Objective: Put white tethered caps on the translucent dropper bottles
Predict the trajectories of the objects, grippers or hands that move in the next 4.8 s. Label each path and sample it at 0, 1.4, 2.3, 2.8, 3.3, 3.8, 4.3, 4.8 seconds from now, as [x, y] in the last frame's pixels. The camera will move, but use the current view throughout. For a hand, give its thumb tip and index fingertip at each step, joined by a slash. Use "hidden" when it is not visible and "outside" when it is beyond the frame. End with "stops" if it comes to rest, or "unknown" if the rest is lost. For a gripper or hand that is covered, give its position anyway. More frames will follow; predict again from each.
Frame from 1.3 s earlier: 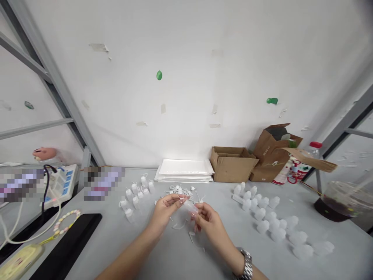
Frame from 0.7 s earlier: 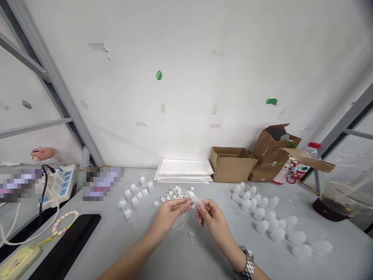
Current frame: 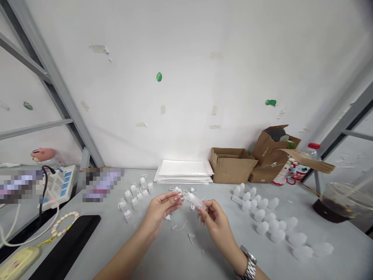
translucent dropper bottle: [196, 202] [190, 212] [109, 225] [116, 222] stops
translucent dropper bottle: hidden hidden hidden hidden hidden hidden [233, 205] [217, 204]
thin white cap tether: [179, 228] [179, 228] [179, 228] [179, 228] [179, 228] [180, 228] [182, 204] [181, 197]
left hand: [179, 197]/[179, 193] [180, 197]/[181, 196] [112, 222]/[111, 218] [116, 223]/[111, 218] [135, 223]/[129, 212] [171, 231]/[175, 224] [183, 206]/[183, 204] [178, 196]/[179, 193]
right hand: [200, 208]/[200, 210] [193, 214]/[194, 218] [187, 219]/[180, 225] [203, 205]/[200, 206] [252, 201]/[250, 203] [253, 202]/[249, 202] [239, 198]/[238, 203] [217, 203]/[216, 205]

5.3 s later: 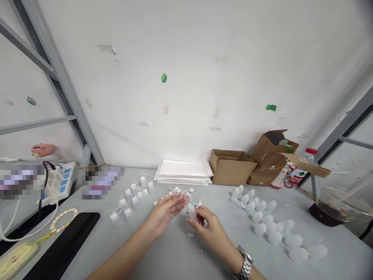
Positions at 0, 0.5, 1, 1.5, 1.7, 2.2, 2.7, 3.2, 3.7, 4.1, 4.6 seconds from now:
thin white cap tether: [186, 199] [186, 206] [190, 207] [189, 205] [186, 203] [187, 204] [188, 205] [188, 203] [190, 200] stops
left hand: [180, 196]/[183, 196] [187, 202]/[193, 205] [191, 205]/[197, 207] [190, 205]/[195, 201] [187, 202]/[191, 201] [188, 206]/[194, 196] [186, 204]/[193, 196] [187, 206]/[194, 198] [187, 205]/[195, 198] [187, 203]/[195, 199] [185, 199]/[195, 199]
right hand: [190, 219]/[191, 224] [187, 223]/[188, 225] [185, 222]/[189, 230] [190, 216]/[192, 217] [189, 215]/[186, 211] [191, 218]/[191, 218] [194, 218]/[192, 216] [189, 216]/[191, 219] [193, 214]/[191, 218] [194, 215]/[192, 218] [195, 213]/[189, 216]

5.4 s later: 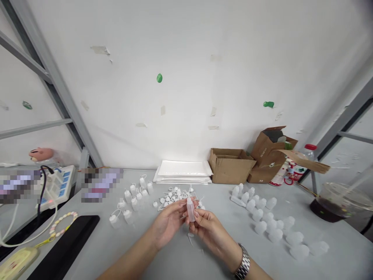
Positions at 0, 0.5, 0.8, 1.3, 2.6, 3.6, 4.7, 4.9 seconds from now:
translucent dropper bottle: [191, 211] [190, 211] [190, 211] [197, 203] [190, 213] stops
thin white cap tether: [189, 199] [188, 200] [188, 198] [196, 188] hidden hidden hidden hidden
white dropper cap: hidden hidden [156, 205] hidden [184, 205] stops
left hand: [185, 204]/[194, 198] [184, 202]/[194, 200] [183, 200]/[192, 198] [156, 201]/[157, 201] [182, 202]/[180, 199] [187, 203]/[185, 198] [185, 202]/[183, 197] [184, 201]/[182, 195]
right hand: [195, 214]/[189, 220] [194, 214]/[188, 220] [195, 213]/[188, 219] [200, 205]/[193, 211] [190, 219]/[193, 219] [197, 218]/[191, 212] [196, 204]/[192, 221] [191, 211]/[192, 214]

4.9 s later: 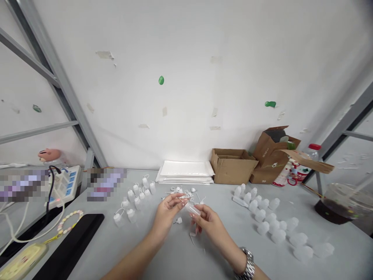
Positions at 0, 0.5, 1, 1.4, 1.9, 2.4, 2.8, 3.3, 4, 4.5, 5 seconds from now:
translucent dropper bottle: [193, 210] [192, 210] [193, 215] [187, 221] [189, 214] [191, 211] [191, 211] [190, 211] [196, 206] [151, 207] [143, 210]
white dropper cap: [186, 204] [186, 204] [186, 212] [180, 220] [183, 210] [185, 206] [185, 206] [185, 207] [194, 201] [151, 202] [142, 206]
left hand: [186, 200]/[184, 195] [186, 201]/[184, 195] [191, 210]/[191, 206] [186, 204]/[186, 206] [178, 195]/[180, 191] [174, 194]/[175, 189] [179, 196]/[181, 193] [181, 197]/[183, 194] [172, 193]/[176, 189] [195, 258]/[203, 243] [193, 257]/[199, 244]
right hand: [193, 210]/[193, 213] [193, 213]/[194, 215] [190, 215]/[192, 219] [190, 225]/[190, 224] [192, 215]/[193, 221] [194, 211]/[195, 220] [194, 213]/[194, 221] [192, 214]/[193, 222] [196, 210]/[193, 209] [152, 210]/[157, 211] [160, 209]/[160, 203]

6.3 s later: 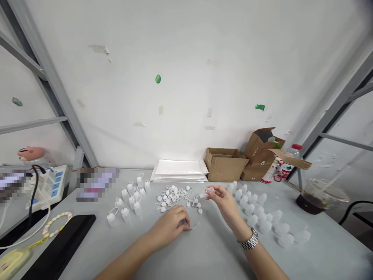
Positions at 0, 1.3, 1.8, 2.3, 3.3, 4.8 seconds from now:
translucent dropper bottle: [206, 194] [188, 208] stops
thin white cap tether: [191, 227] [183, 201] [183, 203] [183, 205] [182, 204] [184, 200]
left hand: [190, 226]/[191, 227] [183, 200]/[185, 199] [182, 204]/[189, 199] [183, 203]/[192, 199] [181, 204]/[190, 197] [181, 206]/[190, 198]
right hand: [208, 190]/[207, 188] [188, 212]/[190, 210] [187, 214]/[187, 215] [192, 212]/[189, 211] [196, 214]/[187, 211] [188, 210]/[190, 216]

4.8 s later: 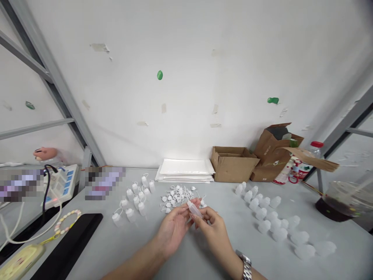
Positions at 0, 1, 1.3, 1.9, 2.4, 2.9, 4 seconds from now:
translucent dropper bottle: [195, 210] [194, 209] [193, 213] [202, 200] [196, 207] stops
thin white cap tether: [189, 202] [192, 199] [192, 203] [200, 187] hidden hidden hidden
white dropper cap: [168, 210] [168, 210] [172, 209] [180, 206] [186, 204] stops
left hand: [186, 209]/[195, 200] [189, 204]/[200, 201] [189, 202]/[194, 207] [179, 212]/[178, 212] [188, 204]/[185, 205] [188, 200]/[187, 203] [188, 203]/[191, 203]
right hand: [193, 214]/[195, 219] [198, 211]/[193, 222] [196, 212]/[189, 223] [204, 203]/[198, 209] [196, 213]/[197, 211] [196, 216]/[197, 213] [197, 212]/[196, 215]

